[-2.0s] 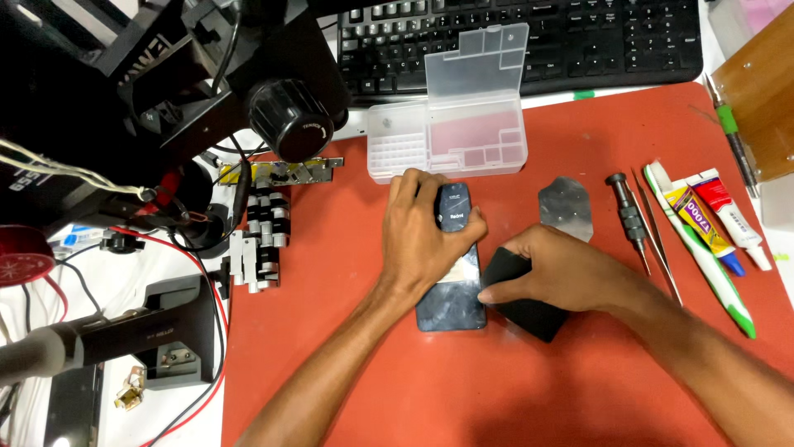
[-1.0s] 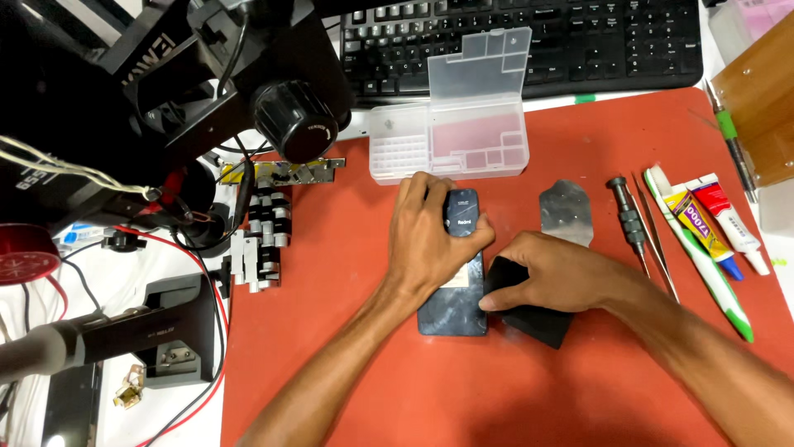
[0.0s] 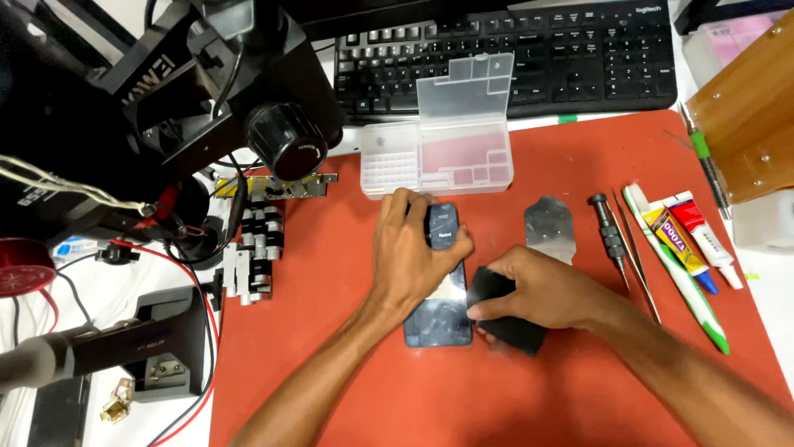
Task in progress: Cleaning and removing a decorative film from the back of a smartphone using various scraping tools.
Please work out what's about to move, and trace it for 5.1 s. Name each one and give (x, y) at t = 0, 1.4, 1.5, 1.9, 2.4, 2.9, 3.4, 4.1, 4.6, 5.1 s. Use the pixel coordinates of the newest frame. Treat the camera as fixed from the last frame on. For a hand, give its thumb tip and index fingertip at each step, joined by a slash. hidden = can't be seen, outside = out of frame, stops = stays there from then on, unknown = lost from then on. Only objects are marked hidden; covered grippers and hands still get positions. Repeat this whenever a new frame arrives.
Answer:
right hand: (471, 323)/(474, 327) (475, 311)/(490, 314) (476, 313)/(490, 317) (474, 317)/(487, 324) (468, 322)/(478, 328) (479, 315)/(493, 319) (466, 322)/(479, 330) (473, 325)/(487, 329) (467, 326)/(478, 333) (464, 325)/(474, 331)

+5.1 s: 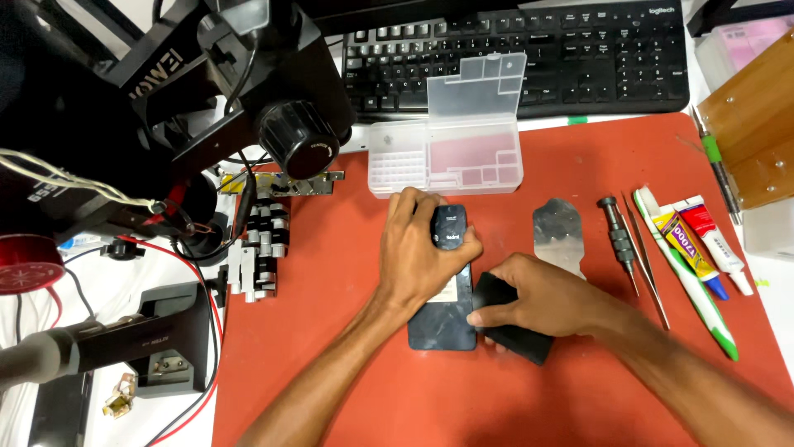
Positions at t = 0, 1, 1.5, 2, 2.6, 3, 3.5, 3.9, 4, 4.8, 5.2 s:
left hand: (469, 236)/(444, 212) (477, 238)/(451, 212) (470, 239)/(443, 213) (461, 234)/(439, 216) (464, 235)/(443, 220) (465, 235)/(445, 219) (464, 231)/(434, 213) (457, 222)/(432, 206) (457, 223)/(430, 205) (463, 225)/(438, 216) (465, 228)/(438, 217)
right hand: (470, 326)/(480, 333) (477, 324)/(502, 330) (476, 325)/(512, 328) (470, 326)/(486, 348) (469, 326)/(490, 347) (466, 331)/(488, 351) (470, 325)/(491, 336) (478, 312)/(488, 326) (476, 313)/(486, 325) (480, 322)/(495, 334) (478, 326)/(499, 339)

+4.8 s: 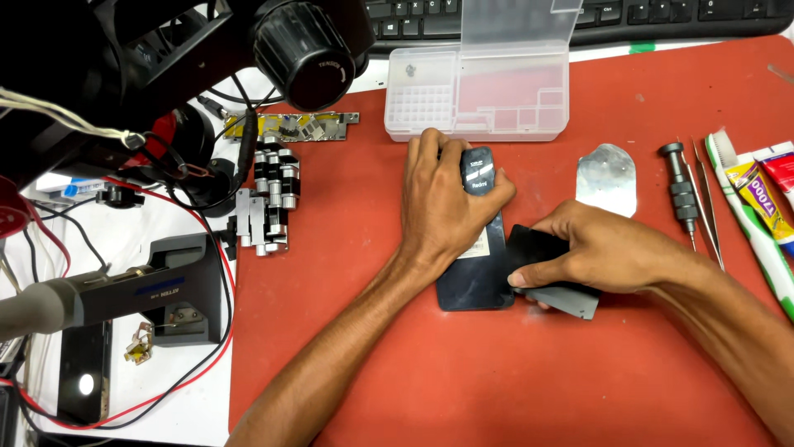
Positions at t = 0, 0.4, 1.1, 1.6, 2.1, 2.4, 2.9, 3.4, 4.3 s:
black playing card: (555, 272) (554, 275) (552, 284) (553, 283) (553, 287) (554, 290) (550, 289) stops
left hand: (497, 172)/(468, 162) (499, 176)/(468, 164) (500, 179)/(471, 165) (500, 181)/(475, 167) (498, 178)/(471, 166) (498, 178)/(471, 167) (484, 172)/(456, 166) (483, 173)/(457, 170) (469, 167)/(442, 163)
right hand: (511, 281)/(527, 295) (508, 286)/(532, 300) (509, 293)/(533, 308) (506, 298)/(532, 316) (506, 296)/(531, 314) (508, 299)/(536, 315) (505, 296)/(527, 313) (500, 300)/(527, 324) (507, 290)/(551, 301)

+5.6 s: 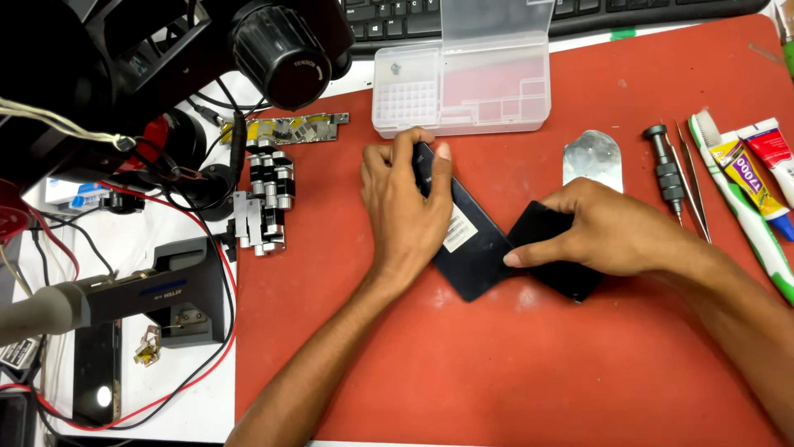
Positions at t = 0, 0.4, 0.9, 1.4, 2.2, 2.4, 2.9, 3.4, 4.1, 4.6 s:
dark blue Redmi smartphone: (448, 223) (466, 240) (466, 232) stops
black playing card: (555, 251) (585, 233) (580, 214) (593, 224) (588, 231) (586, 231) (587, 233) (584, 231) (589, 215) (590, 219)
left hand: (446, 154)/(430, 145) (523, 252)/(493, 204) (532, 294)/(515, 209) (538, 297)/(509, 217) (540, 297)/(509, 218) (539, 296)/(504, 219) (537, 295)/(502, 220) (519, 294)/(507, 208) (531, 275)/(484, 204) (530, 278)/(484, 207)
right hand: (508, 262)/(528, 268) (539, 251)/(577, 250) (541, 229)/(562, 204) (546, 228)/(610, 207) (541, 236)/(587, 228) (539, 236)/(586, 227) (540, 240)/(576, 237) (542, 243)/(551, 202) (540, 214)/(586, 213) (544, 222)/(589, 216)

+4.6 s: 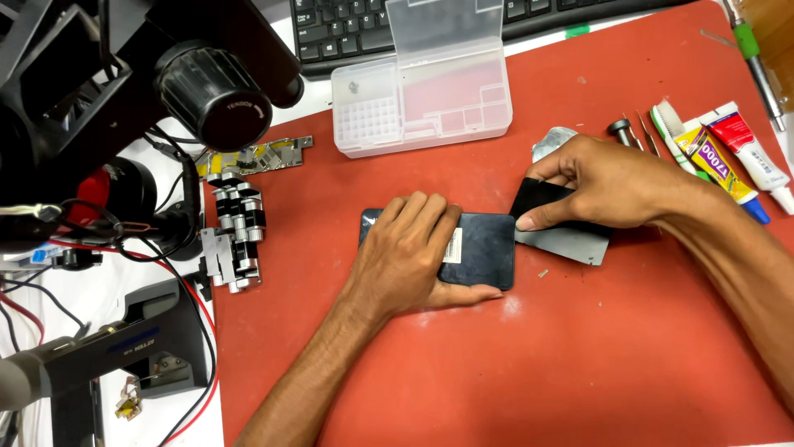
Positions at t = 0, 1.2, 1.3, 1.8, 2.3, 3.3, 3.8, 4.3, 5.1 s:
dark blue Redmi smartphone: (437, 250) (438, 249) (437, 250) (435, 250) (436, 249) (436, 250) (432, 251) (421, 245) (422, 244)
black playing card: (562, 221) (568, 224) (569, 226) (564, 227) (560, 225) (565, 227) (580, 205) (562, 196) (556, 216)
left hand: (507, 290)/(453, 222) (508, 293)/(453, 224) (508, 292)/(453, 223) (508, 288)/(451, 222) (509, 292)/(454, 221) (509, 293)/(455, 221) (500, 300)/(454, 216) (493, 280)/(439, 211) (496, 280)/(435, 215)
right hand: (517, 228)/(561, 218) (521, 233)/(547, 230) (521, 236)/(545, 231) (518, 233)/(532, 232) (514, 233)/(534, 232) (517, 236)/(528, 236) (536, 208)/(542, 211) (529, 218)/(495, 168) (511, 213)/(533, 222)

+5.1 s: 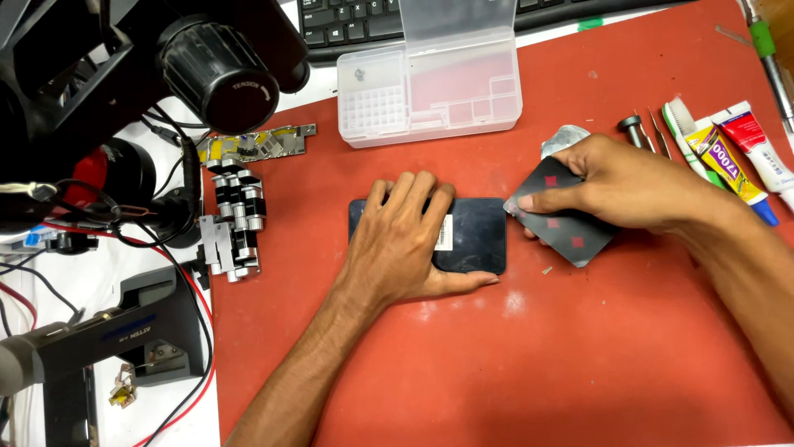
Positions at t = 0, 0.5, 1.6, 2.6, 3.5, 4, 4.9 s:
black playing card: (563, 211) (562, 202) (545, 156) (546, 158) (539, 165) (537, 168) (534, 175)
left hand: (502, 274)/(441, 207) (502, 272)/(443, 207) (502, 266)/(440, 202) (500, 260)/(434, 200) (501, 262)/(448, 192) (504, 256)/(450, 189) (507, 261)/(450, 200)
right hand: (517, 207)/(540, 217) (514, 194)/(527, 211) (511, 177)/(531, 178) (508, 174)/(520, 180) (504, 196)/(517, 199) (499, 202)/(504, 199) (500, 209)/(517, 197)

